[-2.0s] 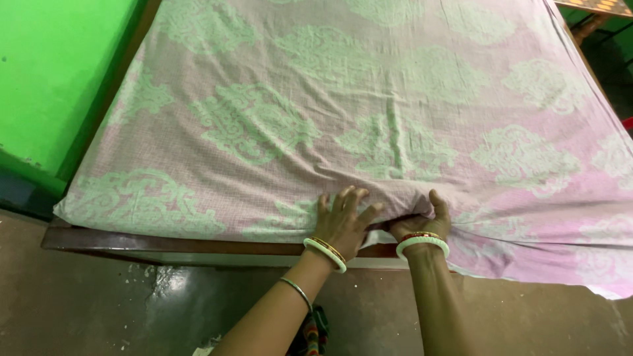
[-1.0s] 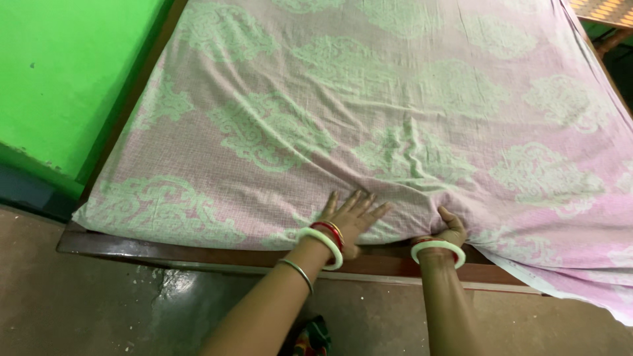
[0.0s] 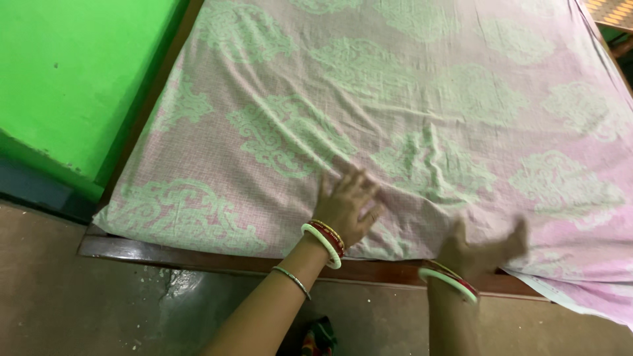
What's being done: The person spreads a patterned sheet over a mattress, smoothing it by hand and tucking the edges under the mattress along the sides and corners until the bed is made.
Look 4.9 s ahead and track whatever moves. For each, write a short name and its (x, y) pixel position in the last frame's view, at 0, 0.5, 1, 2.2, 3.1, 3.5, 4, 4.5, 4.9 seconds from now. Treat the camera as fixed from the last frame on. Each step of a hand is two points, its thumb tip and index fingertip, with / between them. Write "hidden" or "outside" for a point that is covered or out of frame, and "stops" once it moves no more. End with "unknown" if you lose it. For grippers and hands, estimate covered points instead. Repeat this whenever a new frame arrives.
pink patterned bed sheet: (381, 133) (373, 124) (366, 119) (396, 144) (428, 146) (421, 136) (451, 142) (463, 137) (467, 137)
left hand: (384, 209)/(377, 180) (366, 224)/(348, 177) (359, 235)/(343, 181) (498, 224)/(460, 192) (512, 234)/(473, 190) (513, 234)/(476, 189) (516, 228)/(481, 189) (532, 236)/(493, 197) (546, 247)/(501, 201)
right hand: (486, 196)/(512, 207) (431, 190)/(468, 177) (350, 165)/(369, 144) (469, 204)/(501, 190) (545, 212)/(570, 200) (544, 213)/(568, 201) (538, 216)/(573, 193) (520, 210)/(530, 191) (563, 241)/(565, 215)

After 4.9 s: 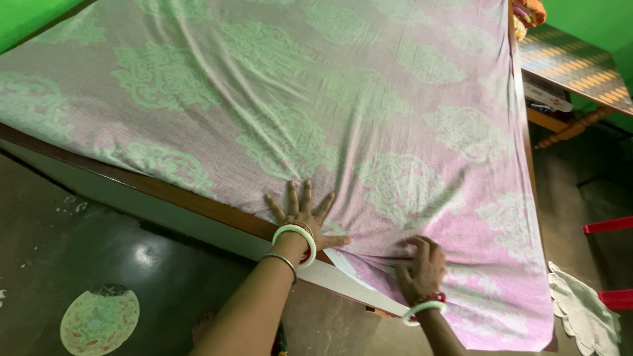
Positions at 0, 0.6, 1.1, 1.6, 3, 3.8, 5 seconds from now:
pink patterned bed sheet: (316, 124) (316, 141) (316, 134) (316, 137) (314, 133) (319, 128) (311, 127)
left hand: (348, 244)/(331, 192) (378, 252)/(381, 246) (385, 276)/(385, 267) (382, 269)/(382, 264) (348, 240)/(356, 218) (361, 240)/(364, 209) (357, 201)/(357, 205)
right hand: (401, 264)/(410, 237) (430, 257)/(425, 244) (432, 262)/(429, 265) (430, 268)/(430, 273) (396, 256)/(387, 208) (385, 251)/(392, 203) (391, 256)/(382, 241)

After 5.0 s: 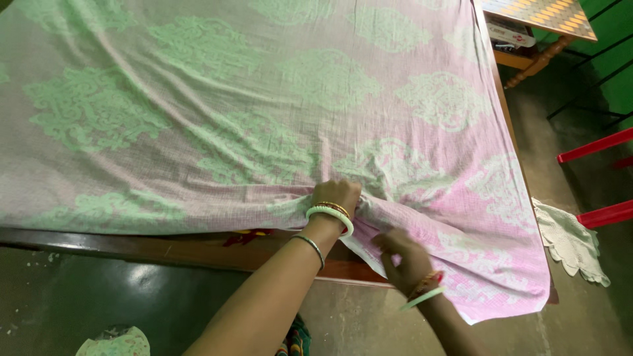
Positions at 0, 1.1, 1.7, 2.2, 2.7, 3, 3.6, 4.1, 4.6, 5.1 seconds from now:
pink patterned bed sheet: (282, 124) (275, 124) (284, 124) (291, 125) (289, 125) (288, 124) (290, 126) (290, 121) (290, 121) (298, 120)
left hand: (348, 195)/(349, 197) (401, 299)/(404, 249) (417, 265)/(415, 217) (439, 270)/(422, 211) (446, 259)/(422, 213) (439, 252)/(420, 214) (427, 245)/(419, 211) (427, 242)/(419, 211) stops
right hand: (395, 245)/(382, 232) (367, 206)/(375, 185) (458, 212)/(488, 201) (451, 216)/(483, 202) (520, 264)/(503, 273) (525, 260)/(510, 270) (513, 258)/(507, 266) (531, 243)/(519, 260) (528, 222)/(524, 241) (538, 233)/(531, 197)

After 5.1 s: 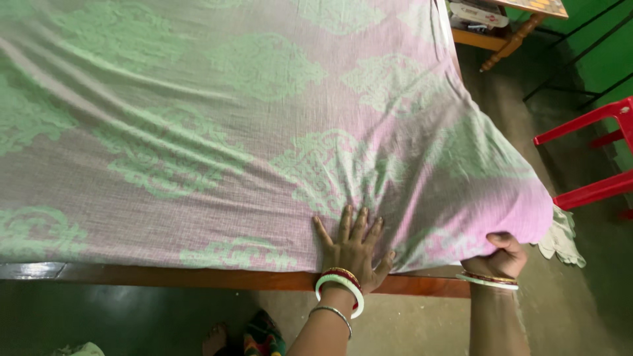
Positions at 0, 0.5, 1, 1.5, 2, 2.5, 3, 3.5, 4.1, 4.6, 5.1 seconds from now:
left hand: (389, 256)/(379, 218) (387, 253)/(375, 216) (384, 252)/(372, 217) (385, 252)/(373, 217) (386, 250)/(372, 216) (380, 268)/(369, 231) (378, 263)/(369, 216) (374, 262)/(369, 215) (391, 272)/(375, 218) (389, 274)/(375, 219) (391, 269)/(375, 213)
right hand: (497, 241)/(490, 202) (486, 266)/(546, 257) (489, 240)/(491, 224) (460, 227)/(494, 209) (468, 220)/(478, 235) (357, 211)/(366, 182) (469, 226)/(529, 227) (463, 291)/(495, 257) (498, 254)/(502, 247) (479, 247)/(498, 250) (463, 252)/(489, 262)

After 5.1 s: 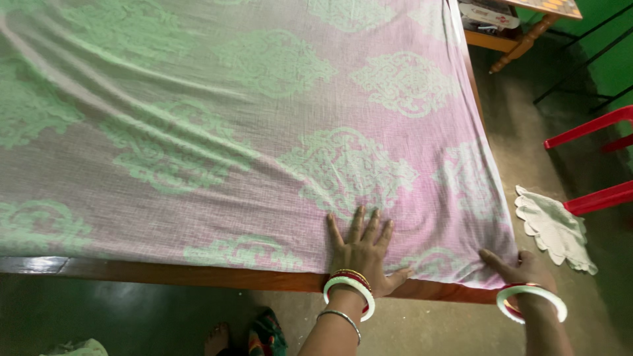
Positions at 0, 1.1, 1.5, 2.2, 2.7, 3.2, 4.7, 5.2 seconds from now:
pink patterned bed sheet: (247, 133) (200, 108) (174, 95) (142, 66) (137, 59) (112, 27) outside outside
left hand: (408, 273)/(391, 215) (281, 184)/(272, 157) (191, 218)/(186, 172) (104, 182)/(86, 144) (110, 183)/(93, 145) (70, 171)/(23, 118) outside outside
right hand: (481, 256)/(508, 268) (311, 202)/(342, 179) (358, 255)/(389, 230) (197, 173)/(223, 146) (208, 174)/(233, 150) (230, 174)/(235, 157) (117, 65)/(147, 48) (60, 34)/(65, 10)

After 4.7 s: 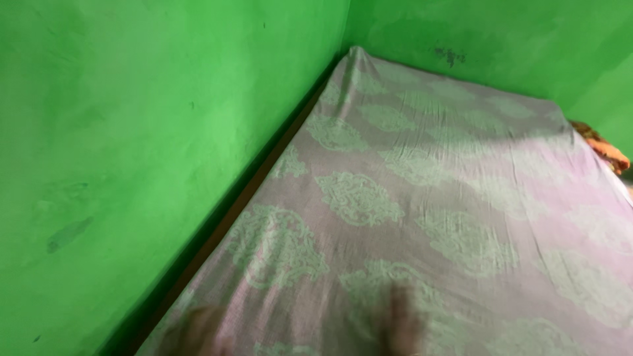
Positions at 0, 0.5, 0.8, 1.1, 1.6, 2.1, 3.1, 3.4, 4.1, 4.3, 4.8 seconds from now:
pink patterned bed sheet: (415, 222) (402, 209) (400, 201) (381, 202) (370, 198) (356, 182) (368, 195) (377, 206) (381, 255) stops
left hand: (247, 327)/(239, 295) (294, 262)/(291, 238) (298, 241)/(292, 217) (295, 229)/(289, 205) (288, 211)/(283, 188) (286, 186)/(277, 166) (286, 191)/(280, 171) (289, 196)/(284, 178) (281, 226)/(281, 216) (282, 240)/(281, 230) (253, 269)/(289, 246)
right hand: (381, 309)/(402, 287) (331, 275)/(331, 249) (344, 249)/(347, 230) (354, 232)/(371, 214) (381, 211)/(402, 199) (268, 195)/(272, 175) (281, 224)/(295, 206) (300, 238)/(321, 221) (268, 263)/(275, 239) (204, 327)/(204, 304) outside/(241, 320)

